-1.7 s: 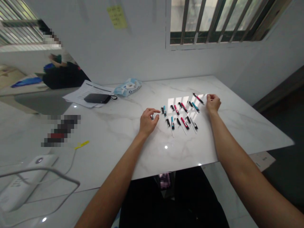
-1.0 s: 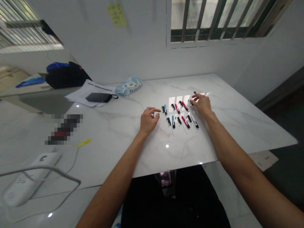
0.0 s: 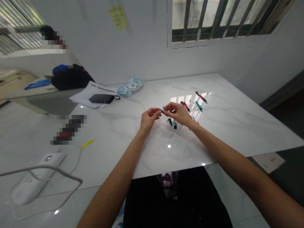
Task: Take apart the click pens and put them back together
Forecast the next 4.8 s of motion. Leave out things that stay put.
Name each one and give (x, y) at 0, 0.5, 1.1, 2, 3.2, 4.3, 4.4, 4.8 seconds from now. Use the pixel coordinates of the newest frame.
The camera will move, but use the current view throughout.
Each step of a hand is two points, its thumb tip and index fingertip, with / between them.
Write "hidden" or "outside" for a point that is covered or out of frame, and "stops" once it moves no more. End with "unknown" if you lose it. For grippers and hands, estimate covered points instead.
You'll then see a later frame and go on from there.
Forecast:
black pen grip section: (162, 111) (156, 113) (158, 113) (159, 114) (160, 114) (161, 115) (160, 114) (155, 107)
small silver pen tip: hidden hidden (190, 96) (164, 112) (165, 112) (166, 114) (165, 113) hidden
right hand: (162, 113)/(164, 111) (186, 97)/(185, 94) (191, 98)/(188, 96) (164, 113)/(166, 109) (164, 112)/(166, 114) (165, 113)/(168, 116) (165, 113)/(168, 116) (177, 108)/(176, 107)

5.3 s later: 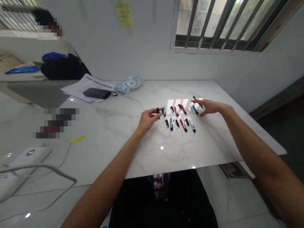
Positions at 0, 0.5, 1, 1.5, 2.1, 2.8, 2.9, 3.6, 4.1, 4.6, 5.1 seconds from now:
blue click pen barrel: (195, 110) (180, 108) (163, 117) (162, 117) (163, 118) (165, 118) stops
left hand: (163, 114)/(162, 110) (165, 115)/(164, 112) (165, 117)/(165, 115) (163, 115)/(163, 112) (164, 116)/(164, 113) (165, 117)/(165, 114) stops
right hand: (199, 116)/(191, 102) (181, 116)/(175, 100) (172, 119)/(169, 106) (191, 112)/(190, 112) (192, 111)/(193, 110) (186, 109)/(184, 109) (188, 109)/(185, 109) (194, 106)/(191, 105) (189, 105)/(188, 105) (187, 105)/(186, 106) (181, 102)/(179, 101)

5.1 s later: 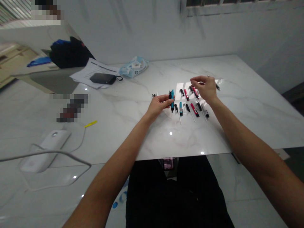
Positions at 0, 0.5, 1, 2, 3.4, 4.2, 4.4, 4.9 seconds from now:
thin white ink refill: hidden hidden hidden hidden (207, 95) (188, 80) (189, 79) (186, 84)
right hand: (191, 82)/(189, 81) (177, 92)/(177, 88) (176, 93)/(176, 88) (175, 95)/(177, 93) (208, 94)/(211, 93) (187, 83)/(188, 83) (187, 82)/(190, 83) (184, 85)/(188, 86)

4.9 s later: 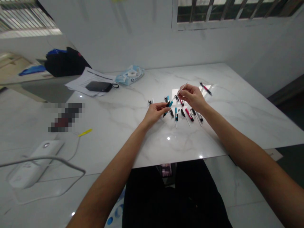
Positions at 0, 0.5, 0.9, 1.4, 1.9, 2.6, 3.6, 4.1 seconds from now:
black pen grip section: (168, 104) (169, 105) (170, 105) (192, 79) (181, 91) (176, 92) (170, 102) (170, 103)
blue click pen barrel: (168, 107) (169, 108) (169, 109) (168, 109) (161, 105) (161, 103) (163, 106) (163, 108)
thin white ink refill: (180, 91) (176, 97) (178, 97) (173, 95) (165, 93) (168, 96) hidden hidden
small silver pen tip: hidden hidden hidden (197, 75) (186, 89) (182, 89) hidden hidden
left hand: (172, 109)/(172, 106) (173, 109)/(173, 107) (175, 110)/(174, 108) (172, 109)/(171, 101) (163, 104)/(165, 100) (165, 102)/(166, 106) (168, 105)/(169, 107) (169, 106)/(169, 108)
right hand: (179, 92)/(182, 93) (172, 103)/(174, 101) (168, 108)/(170, 105) (194, 76)/(190, 77) (182, 92)/(183, 86) (179, 93)/(181, 87) (173, 103)/(174, 99) (172, 104)/(174, 100)

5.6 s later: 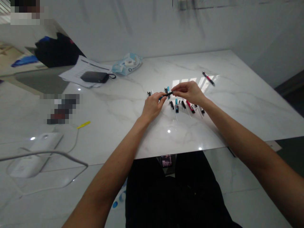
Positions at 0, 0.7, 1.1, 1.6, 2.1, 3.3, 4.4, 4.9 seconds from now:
blue click pen barrel: (162, 98) (162, 98) (162, 99) (162, 99) (163, 100) (163, 100) (158, 97) (155, 99)
left hand: (166, 97)/(168, 97) (166, 96)/(168, 98) (167, 97)/(169, 98) (167, 97)/(168, 100) (169, 98)/(169, 100) (169, 99)/(169, 100) (151, 83)/(157, 81) (141, 81)/(151, 79)
right hand: (171, 94)/(171, 92) (172, 94)/(174, 96) (172, 94)/(176, 97) (172, 95)/(175, 98) (172, 96)/(175, 98) (171, 97)/(175, 99) (170, 93)/(171, 92) (167, 96)/(169, 95)

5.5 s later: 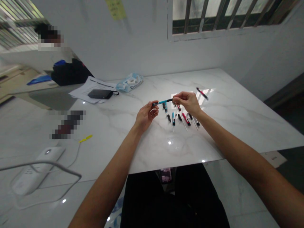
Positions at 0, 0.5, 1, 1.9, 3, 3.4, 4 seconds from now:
black pen grip section: (170, 100) (192, 87) (168, 107) (169, 106) stops
blue click pen barrel: (161, 103) (181, 93) (162, 110) (165, 117) (168, 118) stops
left hand: (153, 101)/(159, 103) (158, 105)/(159, 102) (165, 110)/(167, 113) (169, 109)/(171, 117) (173, 113)/(175, 115) (172, 113)/(174, 115) (172, 112)/(172, 117)
right hand: (172, 98)/(174, 98) (195, 78)/(197, 87) (168, 104)/(171, 105) (168, 105)/(168, 97) (168, 110)/(165, 99) (168, 110)/(165, 100) (168, 111)/(167, 102)

